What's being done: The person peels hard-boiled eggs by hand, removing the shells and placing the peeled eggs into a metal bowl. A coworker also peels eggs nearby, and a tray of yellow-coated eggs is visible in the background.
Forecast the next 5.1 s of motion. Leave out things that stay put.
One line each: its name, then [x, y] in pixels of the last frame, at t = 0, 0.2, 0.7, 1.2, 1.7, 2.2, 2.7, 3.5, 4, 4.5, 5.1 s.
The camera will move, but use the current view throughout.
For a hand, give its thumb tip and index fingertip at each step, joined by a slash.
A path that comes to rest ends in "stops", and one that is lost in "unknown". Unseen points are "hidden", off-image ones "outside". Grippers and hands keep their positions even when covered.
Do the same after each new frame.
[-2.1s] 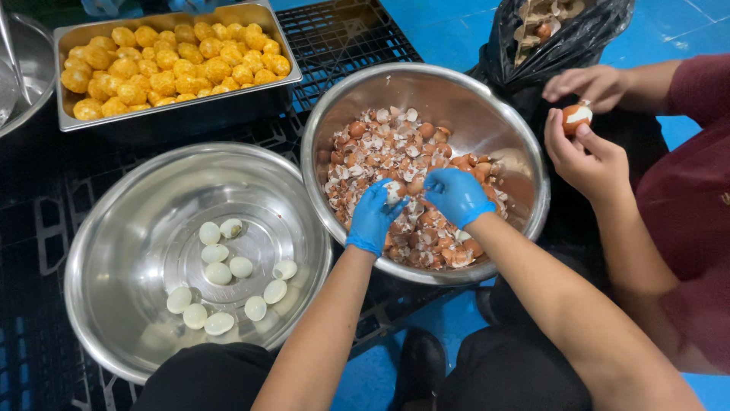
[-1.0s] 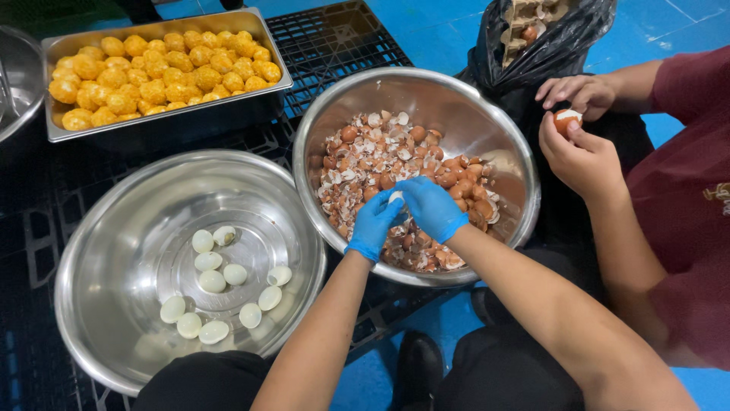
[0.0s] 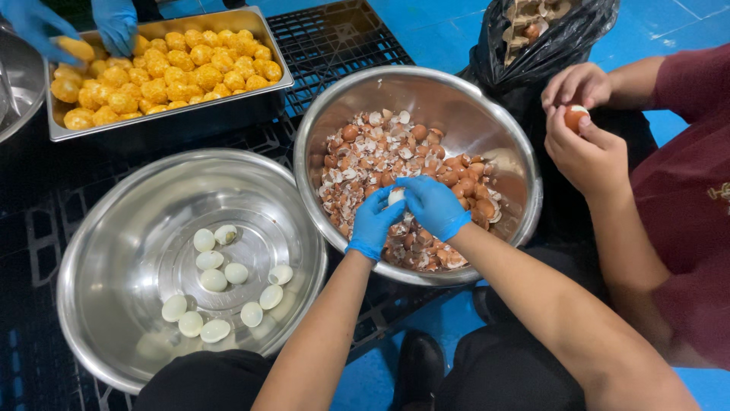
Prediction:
hard-boiled egg, mostly peeled white: [397, 198] [398, 196] [390, 191] [398, 198] [406, 204] [401, 200] [394, 192] [386, 191] [391, 193] [418, 188] [426, 193]
left hand: [400, 203]/[396, 187] [400, 203]/[397, 187] [389, 198]/[388, 181] [398, 202]/[395, 187] [401, 203]/[404, 189] [394, 201]/[397, 183] [391, 199]/[394, 187] [384, 194]/[379, 184] [379, 189]/[394, 189] [395, 202]/[400, 194] [396, 199]/[392, 183]
right hand: [408, 195]/[398, 181] [411, 191]/[401, 181] [423, 186]/[413, 176] [406, 206]/[392, 184] [411, 194]/[405, 187] [425, 183]/[419, 175] [405, 204]/[402, 184] [407, 212]/[403, 203] [409, 216]/[398, 173] [422, 168]/[404, 176] [419, 176]/[411, 179]

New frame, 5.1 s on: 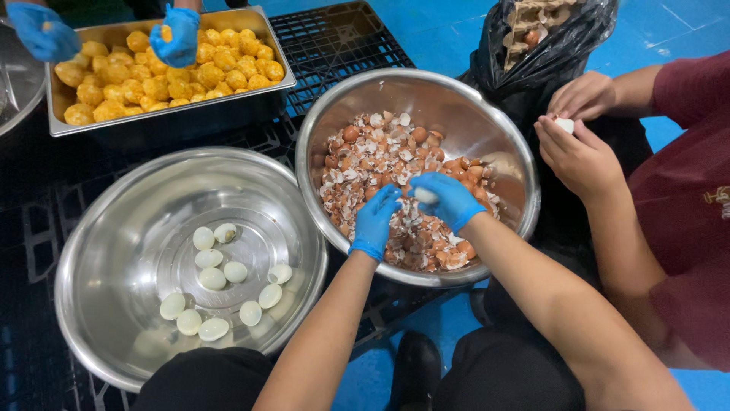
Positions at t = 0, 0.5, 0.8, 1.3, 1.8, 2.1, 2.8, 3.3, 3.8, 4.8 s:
hard-boiled egg, mostly peeled white: [427, 194] [408, 187] [315, 251] [248, 237] stops
hard-boiled egg with brown shell: hidden hidden hidden hidden [378, 194] [380, 198] [385, 195] [416, 184] [396, 192] [398, 184]
left hand: [395, 200]/[391, 184] [411, 217]/[410, 211] [440, 235]/[435, 230] [432, 243]/[428, 240] [438, 247]/[431, 250] [436, 248]/[434, 241] [407, 203]/[403, 194] [425, 196]/[416, 185] [400, 206]/[391, 177] [408, 186]/[393, 169]
right hand: [419, 178]/[411, 180] [402, 192]/[395, 177] [322, 263]/[307, 254] [381, 178]/[365, 176] [377, 203]/[371, 182] [380, 198]/[370, 185] [375, 203]/[377, 180] [409, 165]/[410, 183] [425, 201]/[409, 177] [412, 184]/[407, 179]

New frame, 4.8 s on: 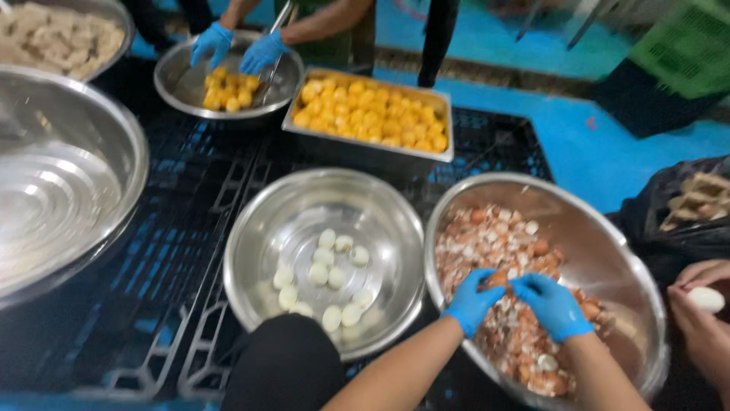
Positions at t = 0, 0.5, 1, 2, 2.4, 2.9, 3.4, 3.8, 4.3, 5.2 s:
left hand: [508, 287]/[498, 265] [492, 301]/[493, 271] [512, 300]/[509, 283] [493, 298]/[488, 274] [489, 300]/[486, 277] [482, 288]/[480, 275] [485, 289]/[481, 279] [479, 283]/[481, 273] [488, 296]/[486, 274] [487, 287]/[491, 282]
right hand: [512, 287]/[508, 280] [508, 296]/[502, 276] [507, 287]/[510, 279] [508, 276]/[493, 269] [500, 289]/[498, 272] [499, 283]/[494, 269] [501, 289]/[497, 271] [513, 281]/[505, 267] [502, 279]/[497, 268] [496, 287]/[491, 273]

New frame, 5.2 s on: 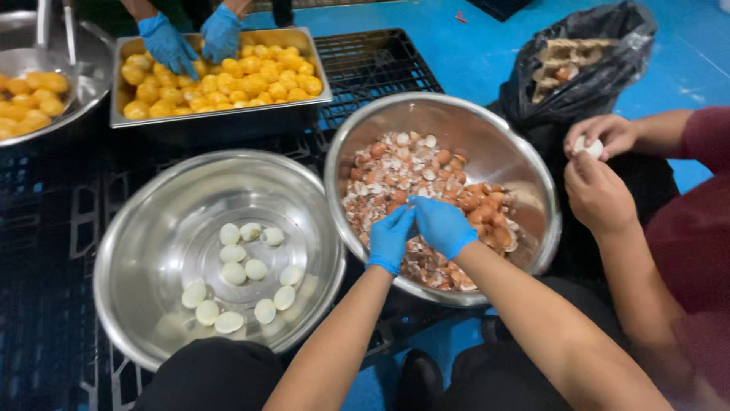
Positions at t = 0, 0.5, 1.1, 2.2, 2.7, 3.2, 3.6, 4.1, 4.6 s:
hard-boiled egg with brown shell: [411, 213] [410, 215] [414, 211] [440, 194] [415, 211] [413, 219] [416, 213] stops
left hand: [411, 213]/[414, 206] [403, 211]/[408, 203] [412, 212]/[412, 200] [438, 192]/[435, 192] [406, 211]/[408, 198] [400, 210]/[406, 209] [421, 221]/[414, 205] [422, 222]/[416, 204] [415, 218]/[408, 198]
right hand: [417, 210]/[409, 198] [424, 198]/[417, 194] [420, 209]/[416, 196] [441, 190]/[435, 179] [432, 197]/[425, 190] [414, 210]/[410, 196] [423, 205]/[417, 196] [419, 206]/[415, 199] [425, 195]/[426, 191]

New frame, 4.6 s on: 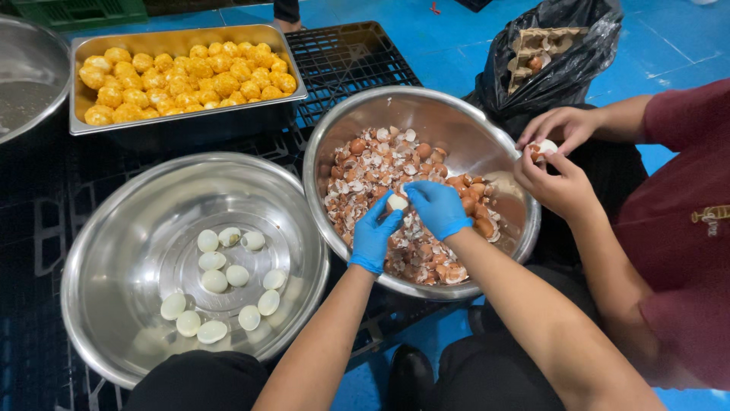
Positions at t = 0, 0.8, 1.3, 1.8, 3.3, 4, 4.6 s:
hard-boiled egg with brown shell: [397, 203] [420, 191] [422, 192] [405, 205] [408, 204] [396, 209] [409, 199]
left hand: [398, 213]/[391, 193] [417, 193]/[415, 188] [418, 193]/[418, 190] [399, 206]/[402, 193] [403, 204]/[403, 193] [386, 209]/[391, 196] [409, 195]/[410, 193]
right hand: [407, 190]/[408, 186] [425, 183]/[420, 174] [426, 182]/[423, 177] [416, 191]/[416, 186] [411, 190]/[408, 186] stops

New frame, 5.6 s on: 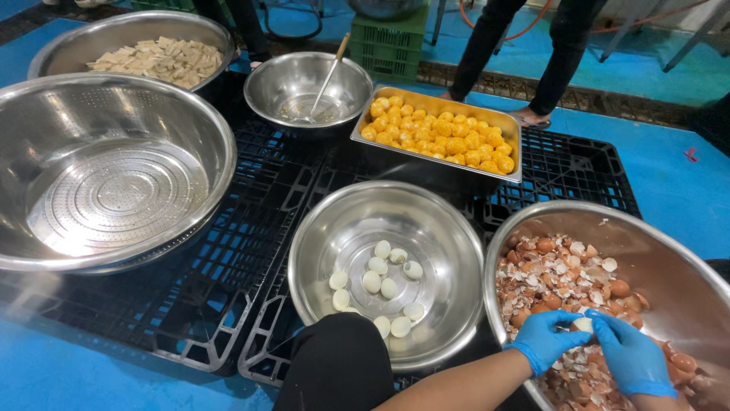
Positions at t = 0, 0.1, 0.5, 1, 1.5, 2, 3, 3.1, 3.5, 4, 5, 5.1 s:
hard-boiled egg with brown shell: [583, 328] [583, 327] [584, 330] [570, 323] [553, 320] [570, 324] [553, 323] [550, 320] [569, 324] [575, 326] [549, 319] [549, 320]
left hand: [590, 335]/[584, 320] [590, 335]/[581, 320] [590, 336]/[583, 325] [570, 330]/[569, 310] [560, 331]/[559, 312] [581, 334]/[568, 314] [547, 327]/[550, 308] [543, 322]/[548, 309] [575, 335]/[572, 318] [578, 335]/[569, 318] [549, 327]/[550, 310] [548, 328]/[550, 312]
right hand: [597, 323]/[597, 314] [598, 324]/[599, 317] [598, 323]/[596, 316] [602, 323]/[599, 314] [558, 323]/[562, 303] [583, 324]/[582, 309] [593, 324]/[590, 309] [586, 325]/[588, 306] [583, 321]/[581, 306] [591, 319]/[588, 309] [561, 319]/[561, 302] [561, 322]/[559, 304]

